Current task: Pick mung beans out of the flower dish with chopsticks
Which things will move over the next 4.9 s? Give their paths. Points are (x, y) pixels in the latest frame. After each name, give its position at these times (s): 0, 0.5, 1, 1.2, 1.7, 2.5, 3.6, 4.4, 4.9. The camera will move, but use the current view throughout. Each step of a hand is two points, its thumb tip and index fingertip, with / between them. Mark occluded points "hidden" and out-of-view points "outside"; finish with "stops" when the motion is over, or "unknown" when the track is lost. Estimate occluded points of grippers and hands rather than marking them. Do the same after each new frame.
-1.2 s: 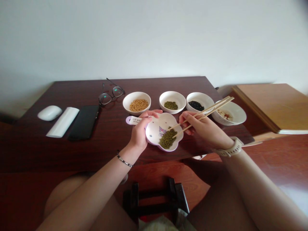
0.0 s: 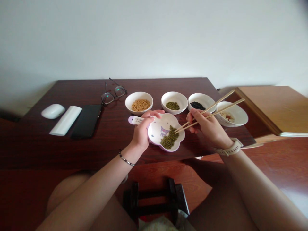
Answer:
pair of wooden chopsticks: (207, 114) (204, 115) (202, 116) (203, 116) (209, 114) (209, 113) (208, 113) (205, 115) (201, 118)
left hand: (154, 119)/(160, 119) (155, 119)/(160, 119) (155, 119)/(160, 119) (155, 119)/(160, 119) (155, 119)/(159, 120) (154, 119)/(160, 120) (154, 119)/(159, 120) (155, 119)/(159, 120) (154, 118)/(155, 114)

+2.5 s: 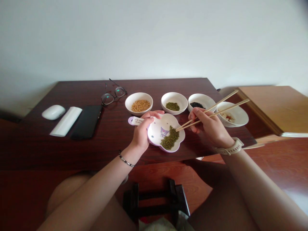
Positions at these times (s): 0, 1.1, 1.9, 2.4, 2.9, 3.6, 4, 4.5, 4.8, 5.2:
pair of wooden chopsticks: (210, 113) (208, 113) (205, 116) (201, 118) (195, 122) (195, 124) (195, 122) (194, 121) (192, 125) (195, 124)
left hand: (154, 119)/(160, 120) (154, 119)/(159, 120) (155, 119)/(159, 120) (154, 119)/(155, 114) (149, 116)/(144, 118) (129, 114)/(139, 119) (132, 115)/(139, 121) (138, 122)/(140, 126) stops
right hand: (193, 107)/(193, 120) (192, 108)/(191, 121) (187, 112)/(188, 124) (192, 109)/(186, 123) (185, 116)/(184, 127) (184, 119)/(183, 127) (188, 114)/(183, 124) (189, 112)/(184, 123) (188, 114)/(183, 127) (185, 118)/(184, 129)

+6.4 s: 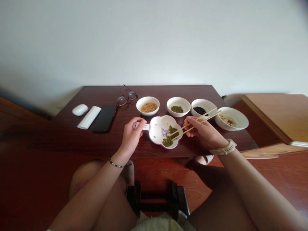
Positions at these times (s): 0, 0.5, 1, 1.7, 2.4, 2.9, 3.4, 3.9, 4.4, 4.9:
pair of wooden chopsticks: (194, 123) (199, 122) (201, 118) (202, 116) (198, 117) (194, 119) (192, 125) stops
left hand: (146, 122)/(146, 124) (146, 122)/(146, 125) (147, 122)/(144, 125) (142, 122)/(141, 124) (119, 119)/(118, 115) (118, 119)/(118, 116) (136, 127)/(140, 124) (123, 119)/(123, 117) (117, 120)/(117, 117) (116, 119)/(116, 117)
right hand: (188, 117)/(186, 126) (191, 115)/(189, 124) (188, 113)/(190, 123) (190, 108)/(191, 119) (186, 112)/(188, 122) (184, 112)/(186, 123) (181, 120)/(182, 130) stops

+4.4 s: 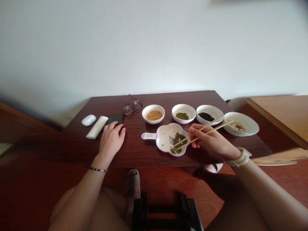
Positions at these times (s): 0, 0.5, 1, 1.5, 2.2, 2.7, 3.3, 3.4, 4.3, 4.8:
pair of wooden chopsticks: (201, 133) (200, 133) (200, 133) (199, 134) (198, 137) (202, 133) (207, 127) (207, 127) (217, 114) (213, 117)
left hand: (124, 128)/(123, 125) (124, 128)/(123, 126) (134, 132)/(136, 129) (148, 133)/(149, 138) (154, 136)/(154, 135) (154, 134)/(154, 135) (152, 133)/(153, 134) (152, 133)/(153, 134) (153, 130)/(154, 133) (153, 130)/(155, 133)
right hand: (190, 129)/(190, 137) (188, 129)/(189, 137) (188, 129)/(189, 136) (192, 125)/(189, 137) (194, 126)/(187, 141) (197, 123)/(192, 137) (199, 118)/(198, 130) (199, 117)/(198, 129) (216, 104)/(212, 114) (209, 108)/(205, 117)

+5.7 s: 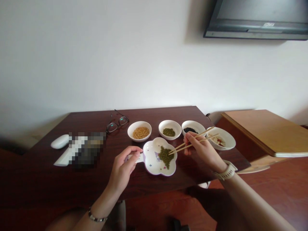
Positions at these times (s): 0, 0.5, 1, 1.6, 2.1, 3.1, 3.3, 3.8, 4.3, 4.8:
pair of wooden chopsticks: (193, 142) (198, 142) (199, 143) (201, 131) (196, 142) (199, 139) (197, 141) (197, 139) (200, 135) (201, 129)
right hand: (186, 133)/(186, 144) (192, 132)/(191, 143) (194, 133)/(194, 145) (198, 121)/(195, 130) (188, 133)/(188, 143) (189, 131)/(190, 142) (186, 133)/(188, 145) (189, 130)/(190, 141) (195, 125)/(195, 135) (196, 120)/(195, 128)

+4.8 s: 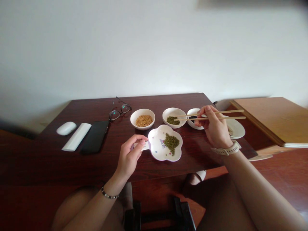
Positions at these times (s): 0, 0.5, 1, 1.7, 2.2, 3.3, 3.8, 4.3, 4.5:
pair of wooden chopsticks: (209, 117) (196, 128) (200, 127) (201, 127) (204, 124) (217, 197) (222, 166) (224, 146) (209, 134)
right hand: (205, 106)/(202, 116) (189, 120)/(190, 130) (193, 118)/(193, 128) (191, 119)/(192, 130) (200, 113)/(200, 123) (232, 229)/(213, 229) unknown

